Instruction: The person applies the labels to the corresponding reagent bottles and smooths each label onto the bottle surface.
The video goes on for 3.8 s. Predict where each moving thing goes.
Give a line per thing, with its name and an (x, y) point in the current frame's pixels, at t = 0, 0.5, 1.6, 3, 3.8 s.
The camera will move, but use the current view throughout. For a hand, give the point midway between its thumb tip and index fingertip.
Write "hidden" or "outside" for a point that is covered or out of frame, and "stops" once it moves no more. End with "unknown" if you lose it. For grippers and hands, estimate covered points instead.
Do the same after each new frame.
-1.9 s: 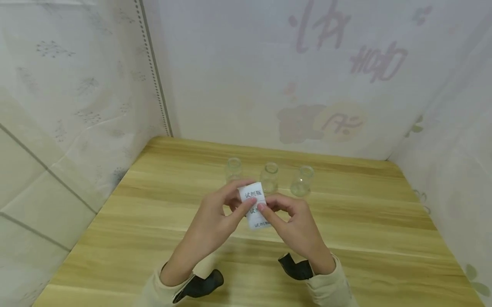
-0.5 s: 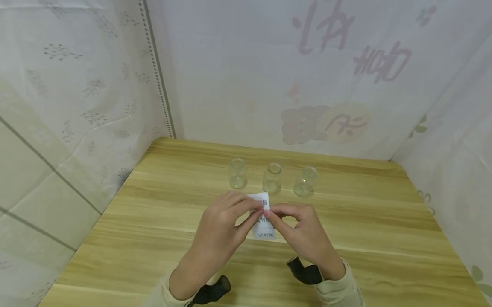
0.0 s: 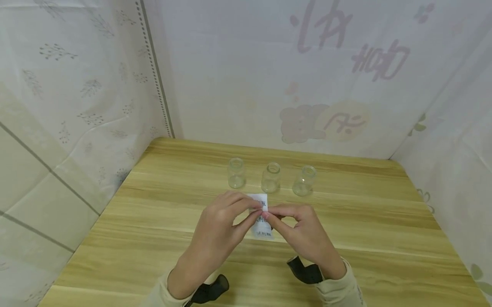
white label backing strip: (261, 217) (260, 221) (262, 223) (247, 252) (247, 252)
small white printed label: (261, 219) (260, 221) (261, 221) (247, 250) (247, 250)
left hand: (257, 214) (257, 216) (245, 208) (253, 215) (244, 197)
right hand: (256, 217) (255, 219) (257, 219) (254, 208) (261, 203)

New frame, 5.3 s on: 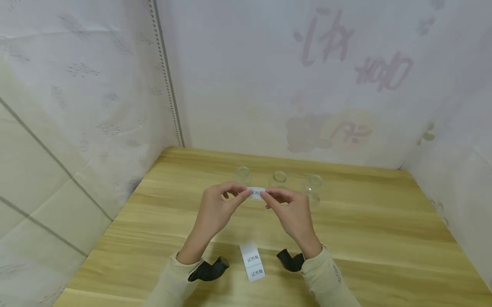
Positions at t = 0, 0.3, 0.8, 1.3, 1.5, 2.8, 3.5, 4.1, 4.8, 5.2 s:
small white printed label: (256, 193) (245, 184) (242, 188) stops
left hand: (244, 194) (235, 185) (231, 189) stops
right hand: (255, 196) (244, 185) (241, 189) stops

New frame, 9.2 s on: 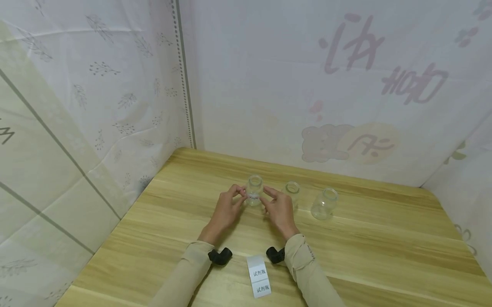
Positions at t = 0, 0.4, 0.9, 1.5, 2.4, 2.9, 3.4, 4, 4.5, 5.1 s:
white label backing strip: (259, 276) (259, 276) (259, 276) (259, 276) (285, 226) (290, 229) (293, 234) (296, 239) (296, 240) (293, 236)
small white printed label: (259, 273) (259, 273) (259, 273) (259, 273) (286, 227) (290, 226) (295, 228) (298, 231) (297, 229) (289, 225)
left hand: (240, 198) (241, 200) (238, 199) (240, 233) (280, 218) (281, 219) (291, 239) (290, 240) (290, 236) (280, 224)
right hand: (255, 194) (253, 194) (256, 194) (270, 226) (287, 240) (293, 240) (293, 242) (294, 241) (294, 236) (294, 237)

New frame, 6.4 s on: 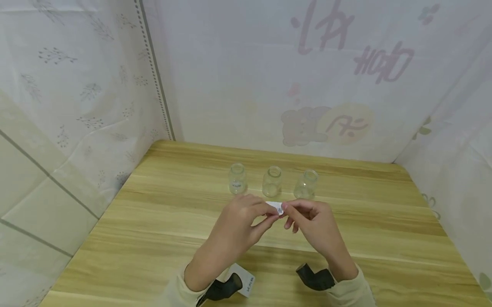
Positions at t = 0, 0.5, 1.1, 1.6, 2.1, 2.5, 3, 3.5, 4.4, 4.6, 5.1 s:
small white printed label: (275, 208) (280, 205) (280, 203) (277, 196) (282, 189) (277, 180) (274, 189) stops
left hand: (272, 219) (266, 203) (267, 202) (264, 198) (269, 189) (267, 181) (264, 189) stops
right hand: (276, 209) (283, 205) (283, 204) (285, 199) (283, 192) (276, 182) (273, 191) stops

